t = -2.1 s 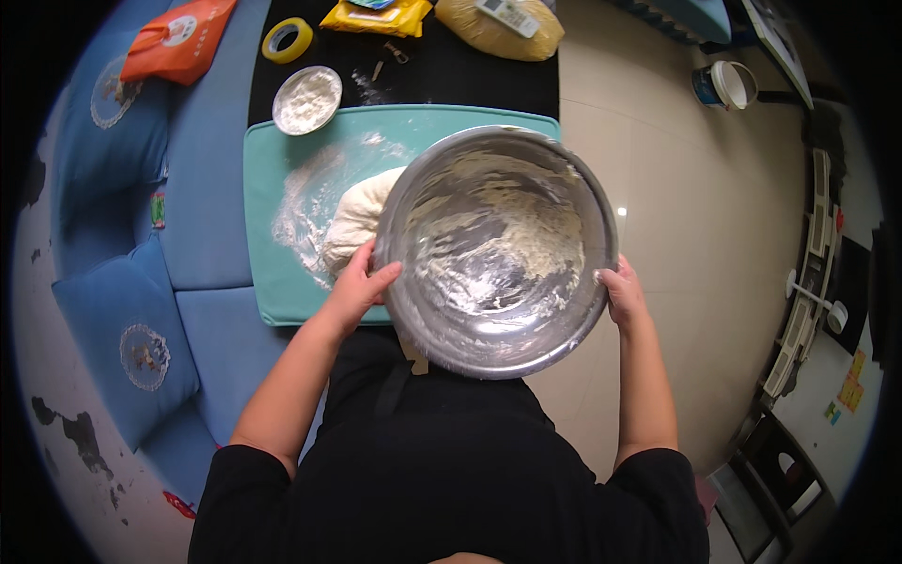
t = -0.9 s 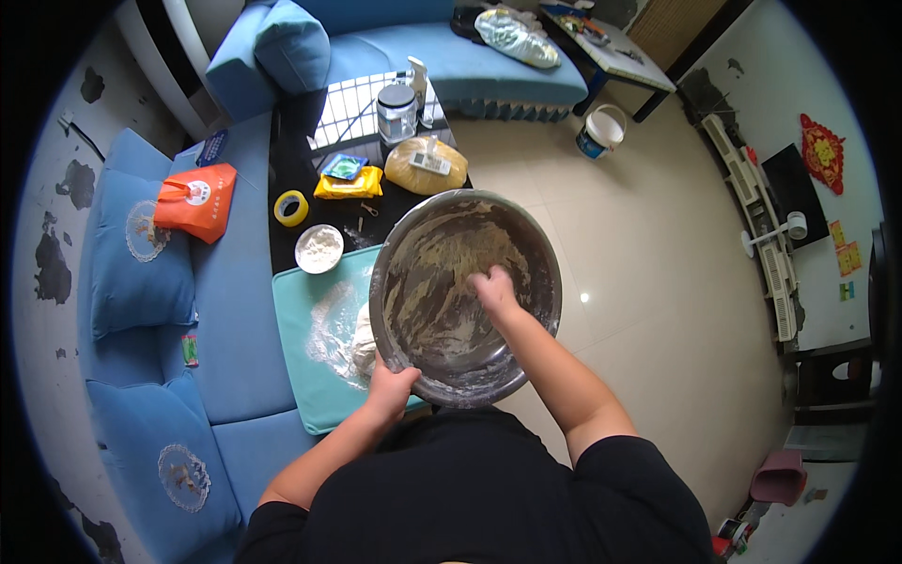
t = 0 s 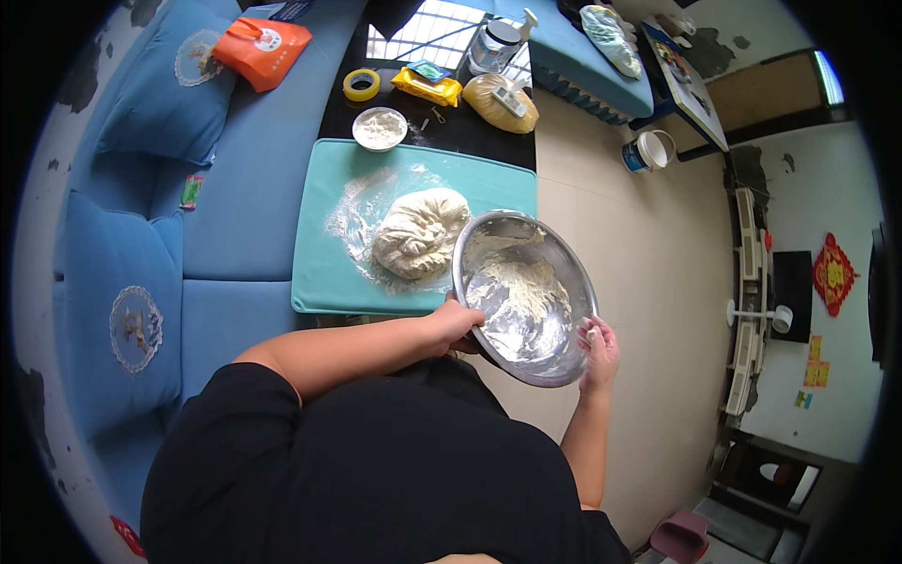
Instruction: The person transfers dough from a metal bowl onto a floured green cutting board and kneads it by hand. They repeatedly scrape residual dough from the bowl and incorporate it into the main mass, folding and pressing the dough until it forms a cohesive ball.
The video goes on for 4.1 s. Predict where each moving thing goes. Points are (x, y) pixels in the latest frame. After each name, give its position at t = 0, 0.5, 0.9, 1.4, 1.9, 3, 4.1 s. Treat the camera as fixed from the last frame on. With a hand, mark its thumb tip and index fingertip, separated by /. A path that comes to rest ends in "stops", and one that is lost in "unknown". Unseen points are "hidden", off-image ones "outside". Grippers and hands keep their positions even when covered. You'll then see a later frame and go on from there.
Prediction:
large stainless steel mixing bowl: (526, 298) (538, 266) (526, 202) (511, 194) (510, 188) (519, 183) (518, 180)
left hand: (482, 319)/(479, 311) (528, 298)/(523, 296) (527, 239)/(522, 237) (482, 206)/(462, 203) (467, 157)/(455, 153) (466, 163)/(456, 157) (474, 162)/(463, 157)
right hand: (593, 329)/(591, 318) (602, 325)/(595, 325) (578, 249)/(565, 254) (563, 217)/(563, 215) (542, 172)/(538, 167) (482, 194)/(478, 190) (488, 208)/(488, 208)

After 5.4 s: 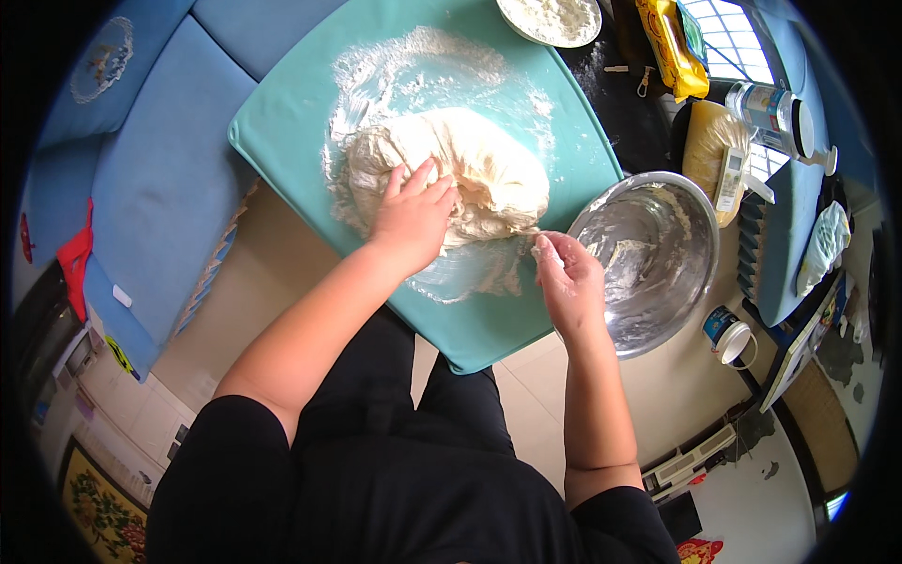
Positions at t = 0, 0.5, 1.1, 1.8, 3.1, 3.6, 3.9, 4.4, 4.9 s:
small lump of dough scraps: hidden hidden hidden hidden hidden (620, 180) (613, 185) (590, 195) (566, 211)
left hand: (440, 217)/(453, 186) (422, 275)/(428, 252) (412, 307)/(416, 286) (511, 291)/(517, 273) (659, 165)/(663, 152) (658, 160)/(659, 157) (664, 163)/(664, 161) (661, 191)/(672, 177) (637, 174)/(644, 154)
right hand: (533, 246)/(538, 232) (556, 82)/(561, 81) (568, 6)/(566, 4) (611, 266)/(603, 260) (593, 192)/(599, 186) (620, 190)/(624, 188) (606, 197)/(612, 192) (586, 204)/(595, 193) (568, 219)/(569, 208)

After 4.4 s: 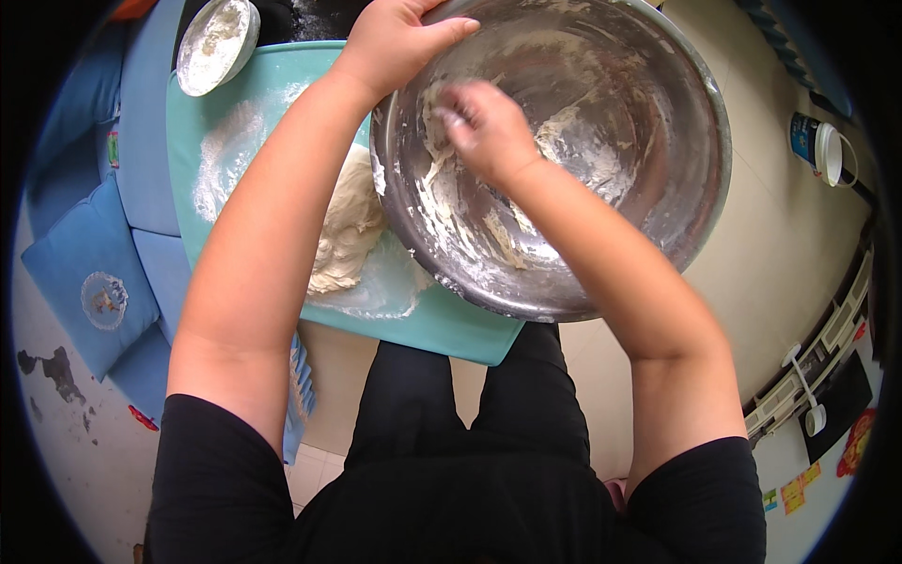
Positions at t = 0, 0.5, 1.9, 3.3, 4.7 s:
large stainless steel mixing bowl: (552, 152) (546, 171) (564, 187) (572, 189) (589, 213)
small lump of dough scraps: (437, 113) (442, 149) (548, 204) (485, 254) (554, 252)
left hand: (481, 25)/outside (413, 47)/(411, 15) (427, 152)/(418, 122) (435, 151)/(418, 121) (470, 284)/(459, 268)
right hand: (444, 126)/(440, 104) (448, 156)/(448, 140) (566, 209)/(558, 199) (490, 243)/(495, 242) (566, 262)/(569, 250)

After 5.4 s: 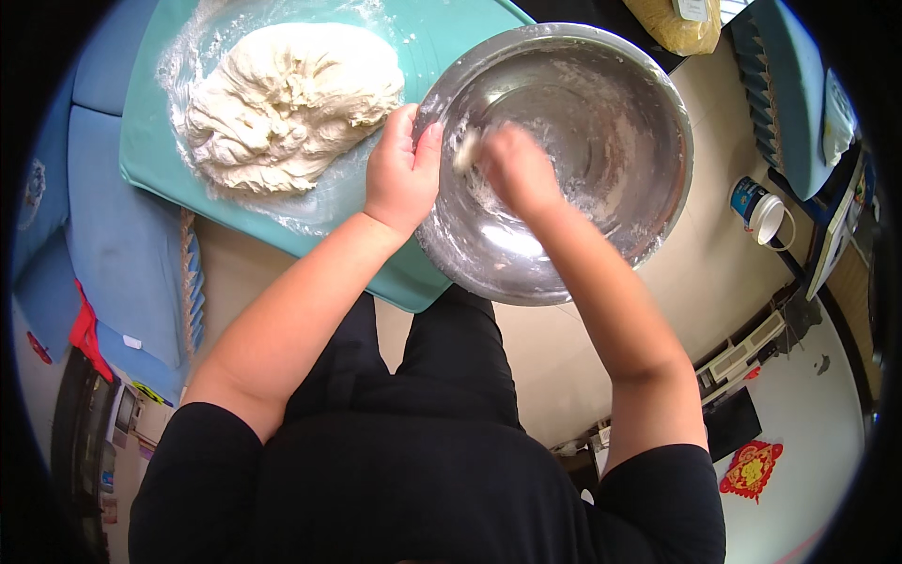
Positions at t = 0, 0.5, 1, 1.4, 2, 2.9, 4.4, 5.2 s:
large stainless steel mixing bowl: (554, 164) (547, 170) (547, 175) (548, 179) (550, 172) (562, 180) (539, 173) (571, 176)
small lump of dough scraps: (467, 149) (497, 96) (494, 114) (488, 131) (472, 196) (562, 227) hidden hidden
left hand: (439, 128)/(430, 111) (446, 126)/(433, 109) (452, 121)/(437, 103) (454, 119)/(437, 99) (452, 123)/(435, 106) (451, 122)/(437, 103) (317, 155)/(315, 118) (436, 163)/(418, 139)
right hand: (480, 159)/(480, 153) (505, 122)/(505, 117) (513, 140)/(512, 133) (506, 152)/(500, 140) (493, 207)/(495, 205) (570, 218)/(571, 222) (349, 108)/(357, 100) (530, 117)/(543, 104)

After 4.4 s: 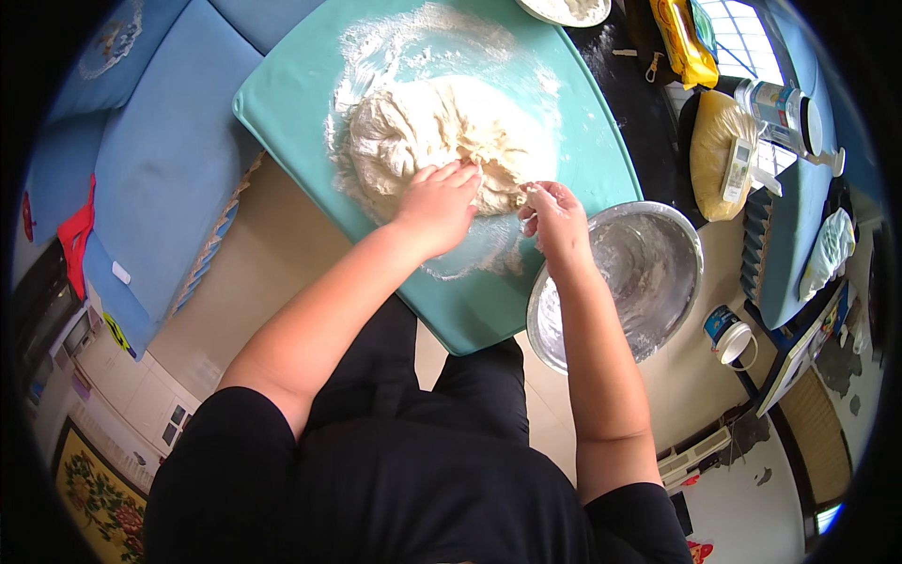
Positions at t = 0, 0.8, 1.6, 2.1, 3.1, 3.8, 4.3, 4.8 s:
large stainless steel mixing bowl: (623, 285) (632, 290) (628, 295) (620, 295) (610, 291) (609, 299) stops
left hand: (470, 206)/(478, 176) (546, 250)/(535, 226) (533, 253)/(524, 222) (541, 229)/(529, 197) (531, 253)/(517, 231) stops
right hand: (521, 189)/(516, 181) (601, 235)/(609, 227) (544, 286)/(546, 273) (568, 291)/(561, 287) (534, 300)/(532, 302) (537, 320)/(535, 320) (565, 312)/(562, 312) (529, 305)/(528, 301)

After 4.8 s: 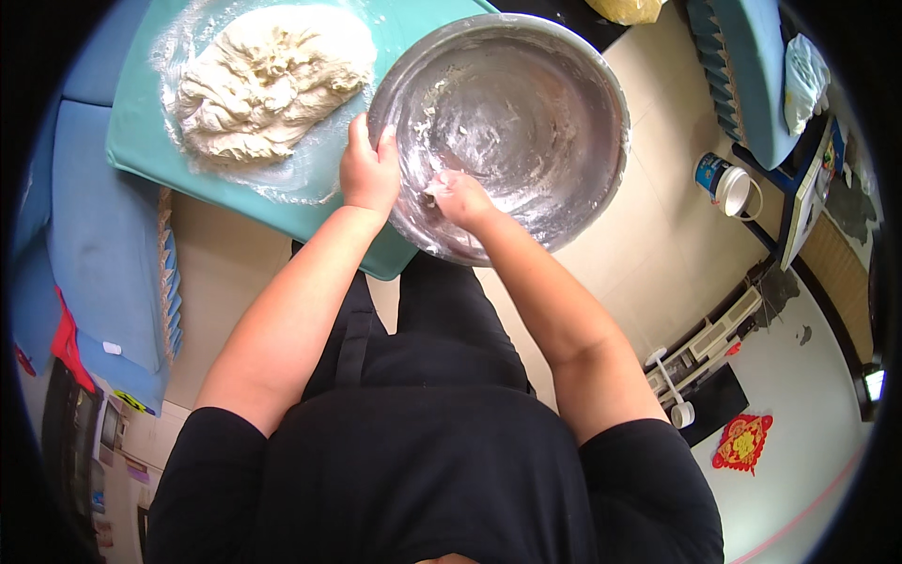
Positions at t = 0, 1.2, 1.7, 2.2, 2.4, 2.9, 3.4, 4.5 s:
large stainless steel mixing bowl: (498, 138) (548, 128) (685, 279) outside (106, 527) (36, 375) (36, 348) hidden
left hand: (391, 130)/(369, 113) (350, 173)/(366, 93) (269, 366)/(257, 332) (122, 479)/(98, 476) unknown
right hand: (446, 196)/(447, 193) (611, 103)/(594, 116) (609, 110)/(606, 85) (450, 217)/(506, 153) (274, 282)/(298, 173) (344, 266)/(338, 207) (448, 243)/(437, 200) (272, 198)/(285, 162)

